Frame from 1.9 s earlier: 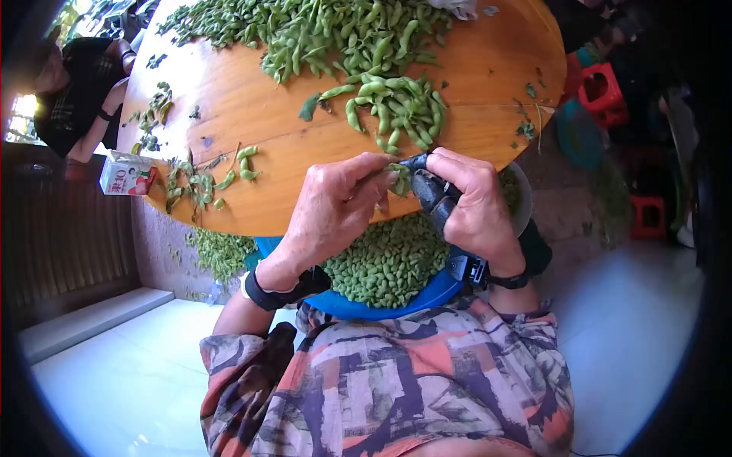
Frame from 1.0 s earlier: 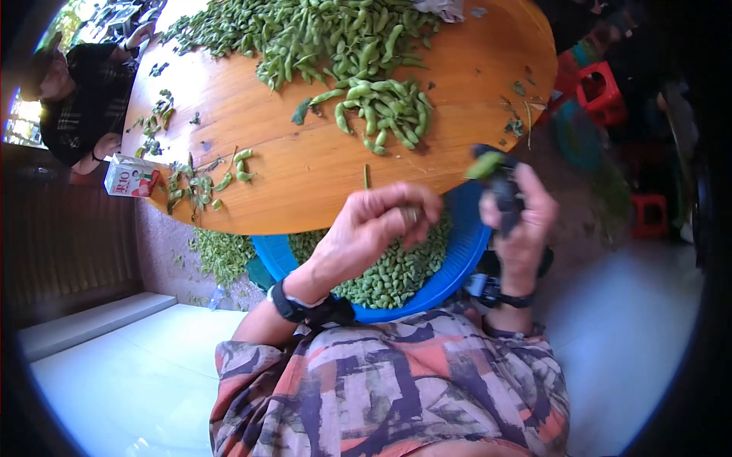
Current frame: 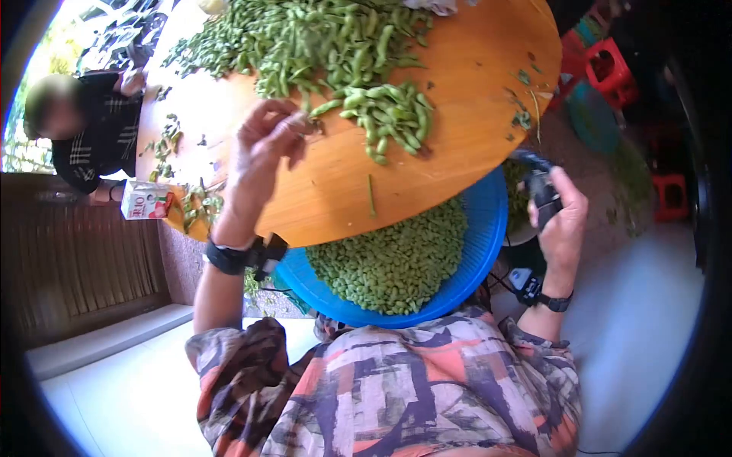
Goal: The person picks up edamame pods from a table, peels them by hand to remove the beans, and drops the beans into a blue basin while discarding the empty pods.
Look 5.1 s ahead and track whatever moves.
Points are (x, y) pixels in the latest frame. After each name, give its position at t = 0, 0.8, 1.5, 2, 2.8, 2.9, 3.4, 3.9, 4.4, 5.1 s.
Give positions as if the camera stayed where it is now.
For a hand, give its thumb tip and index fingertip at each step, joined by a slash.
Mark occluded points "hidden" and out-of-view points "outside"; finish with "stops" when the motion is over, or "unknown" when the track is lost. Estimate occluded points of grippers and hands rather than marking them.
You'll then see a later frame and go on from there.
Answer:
green edamame pod: (304, 105) (364, 165) (384, 151) (392, 174) (393, 177) (394, 178) (395, 198) (502, 197) hidden hidden
left hand: (296, 115)/(300, 111) (353, 161)/(360, 177) (375, 159)/(377, 172) (405, 194)/(396, 182) (400, 185)/(400, 177) (402, 185)/(404, 172) (398, 204)/(414, 181) (431, 264)/(445, 251) (363, 158)/(376, 151) (348, 163)/(348, 160)
right hand: (539, 185)/(529, 165) (398, 152)/(371, 154) (412, 171)/(391, 165) (414, 183)/(396, 177) (414, 200)/(413, 185) (416, 203)/(415, 185) (414, 221)/(411, 197) (536, 202)/(505, 207) (565, 206)/(563, 182) (455, 183)/(439, 159)

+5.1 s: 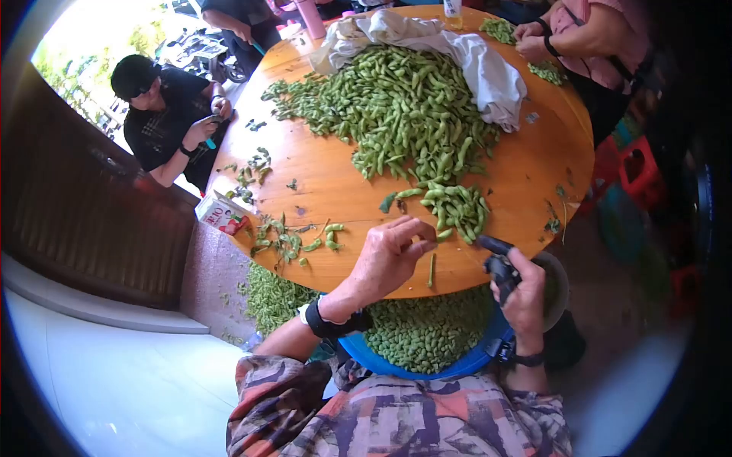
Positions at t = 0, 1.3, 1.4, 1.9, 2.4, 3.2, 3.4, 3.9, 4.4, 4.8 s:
green edamame pod: (443, 234) (469, 267) (472, 270) (464, 270) (468, 274) (479, 275) (478, 280) (484, 281) (466, 293) (566, 286)
left hand: (429, 240)/(429, 238) (462, 269)/(461, 271) (462, 268)/(465, 271) (470, 274)/(470, 282) (456, 277)/(461, 280) (468, 282)/(480, 279) (470, 282)/(473, 268) (471, 283)/(464, 285) (467, 292)/(478, 296) (469, 326)/(481, 282)
right hand: (496, 267)/(488, 249) (493, 278)/(483, 263) (493, 269)/(477, 272) (475, 289)/(477, 274) (488, 276)/(470, 270) (489, 281)/(490, 263) (484, 289)/(486, 270) (487, 291)/(490, 270) (478, 301)/(474, 283) (583, 295)/(589, 276)

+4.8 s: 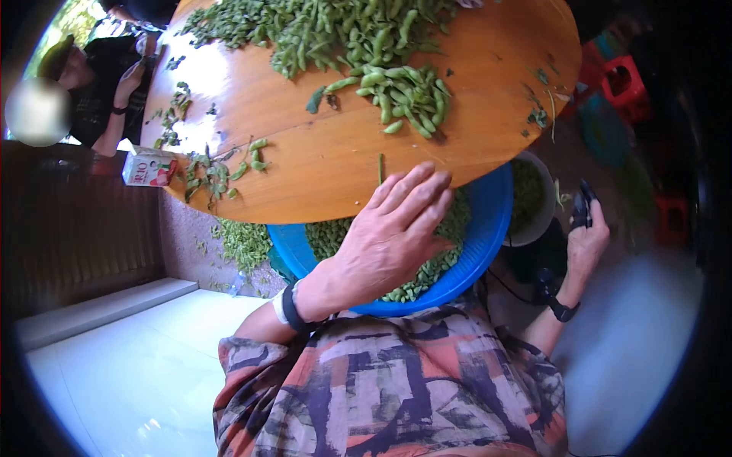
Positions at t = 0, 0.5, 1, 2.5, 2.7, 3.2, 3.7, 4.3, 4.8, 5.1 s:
green edamame pod: (341, 83) (341, 83) (341, 83) (416, 167) (417, 188) (424, 185) (431, 182) (431, 191) (520, 198) hidden
short green edamame pod: (393, 127) (393, 127) (393, 127) (393, 127) (393, 127) (393, 127) (393, 127) (393, 127) (393, 127) (371, 114)
left hand: (440, 250)/(448, 191) (311, 156)/(272, 111) (260, 131)/(229, 113) (404, 169)/(407, 166) (403, 176)/(410, 176) (416, 193)/(410, 186) (419, 185)/(432, 181) (424, 199)/(433, 188) (435, 247)/(445, 255) (366, 129)/(367, 117)
right hand: (582, 210)/(587, 188) (574, 214)/(574, 198) (575, 219)/(573, 206) (434, 175)/(420, 156) (449, 172)/(419, 170) (444, 202)/(436, 180) (448, 199)/(440, 172) (454, 209)/(445, 179) (560, 204)/(534, 175) (579, 211)/(582, 185)

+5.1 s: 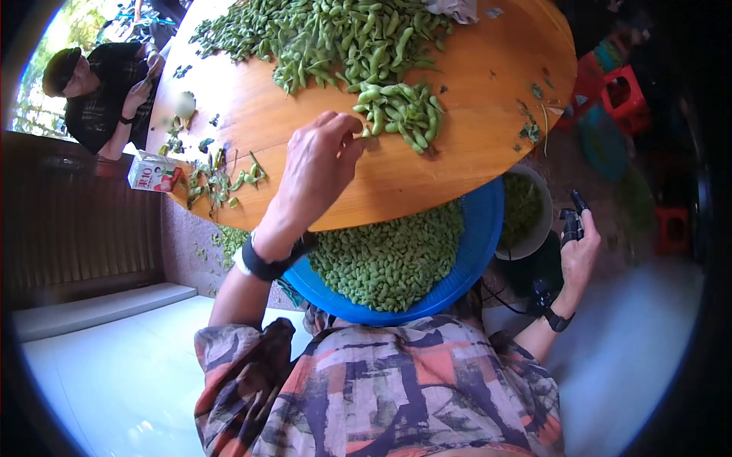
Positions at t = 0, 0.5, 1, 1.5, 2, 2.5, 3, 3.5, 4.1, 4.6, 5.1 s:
short green edamame pod: (365, 130) (396, 181) (409, 209) (417, 222) (509, 206) hidden hidden hidden hidden hidden hidden
green edamame pod: (377, 120) (377, 120) (377, 120) (377, 120) (377, 120) (408, 149) (408, 191) (404, 202) (393, 188) (402, 200) (422, 214)
left hand: (360, 144)/(362, 133) (391, 190)/(390, 186) (397, 210)/(388, 198) (411, 232)/(415, 200) (408, 239)/(436, 228) (400, 149)/(407, 143) (401, 198)/(399, 198) (412, 196)/(412, 195) (383, 184)/(400, 182) (396, 201)/(412, 185) (410, 216)/(427, 196)
right hand: (572, 224)/(575, 198) (456, 206)/(436, 184) (438, 203)/(413, 210) (435, 239)/(426, 219) (520, 228)/(525, 216) (532, 227)/(531, 211) (428, 213)/(416, 193) (424, 211)/(414, 197) (404, 209)/(411, 193) (425, 216)/(421, 196) (450, 217)/(428, 201)

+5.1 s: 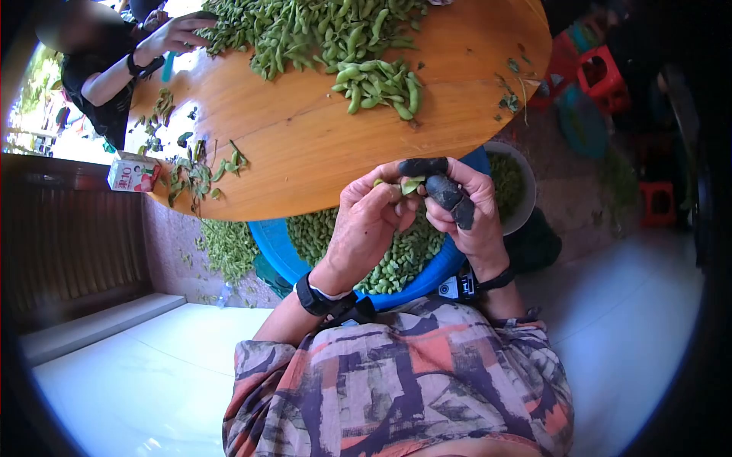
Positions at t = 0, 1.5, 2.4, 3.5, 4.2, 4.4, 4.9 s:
green edamame pod: (409, 184) (403, 197) (401, 192) hidden hidden hidden hidden
green edamame pod: hidden hidden hidden (336, 62) (389, 142) (393, 146) (399, 150)
left hand: (398, 187)/(413, 166) (387, 188)/(408, 160) (399, 209)/(414, 203) (339, 73)/(339, 65) (380, 157)/(378, 149) (387, 160)/(384, 157) (390, 157)/(389, 154)
right hand: (438, 183)/(415, 170) (436, 214)/(419, 174) (424, 221)/(416, 182) (502, 167)/(499, 151) (407, 153)/(393, 150) (413, 151)/(397, 147) (424, 151)/(408, 147)

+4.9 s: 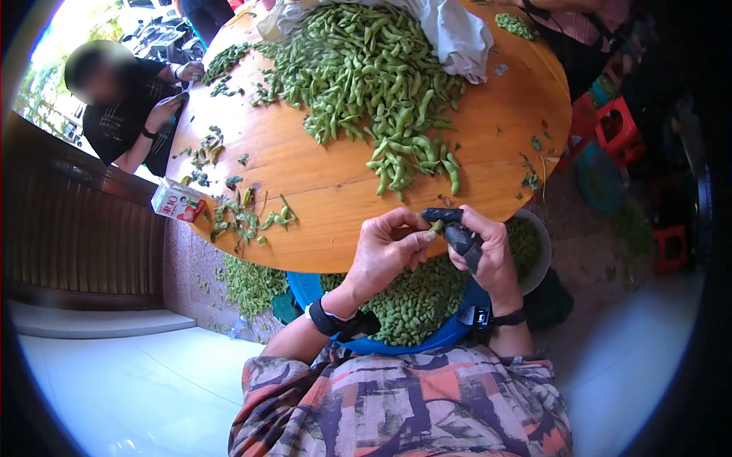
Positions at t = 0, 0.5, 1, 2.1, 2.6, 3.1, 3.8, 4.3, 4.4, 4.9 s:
green edamame pod: (436, 227) (424, 229) (418, 216) (432, 220) (443, 231) (430, 235) hidden hidden hidden hidden
long green edamame pod: (453, 176) (453, 176) (453, 176) (453, 176) (453, 176) (453, 176) (457, 179) (448, 183) (452, 215) (441, 231)
left hand: (427, 233)/(426, 230) (431, 234)/(433, 233) (418, 225)/(428, 222) (434, 222)/(451, 209) (434, 225)/(449, 224) (430, 238)/(443, 232) (446, 178)/(463, 173) (444, 202)/(443, 193) (447, 232)/(439, 222) (426, 245)/(422, 239)
right hand: (457, 231)/(443, 225) (443, 242)/(438, 232) (431, 233)/(433, 222) (449, 237)/(449, 227) (474, 227)/(454, 217) (453, 249)/(446, 229) (567, 265)/(570, 244) (498, 241)/(487, 229) (474, 235)/(457, 225) (459, 247)/(437, 234)

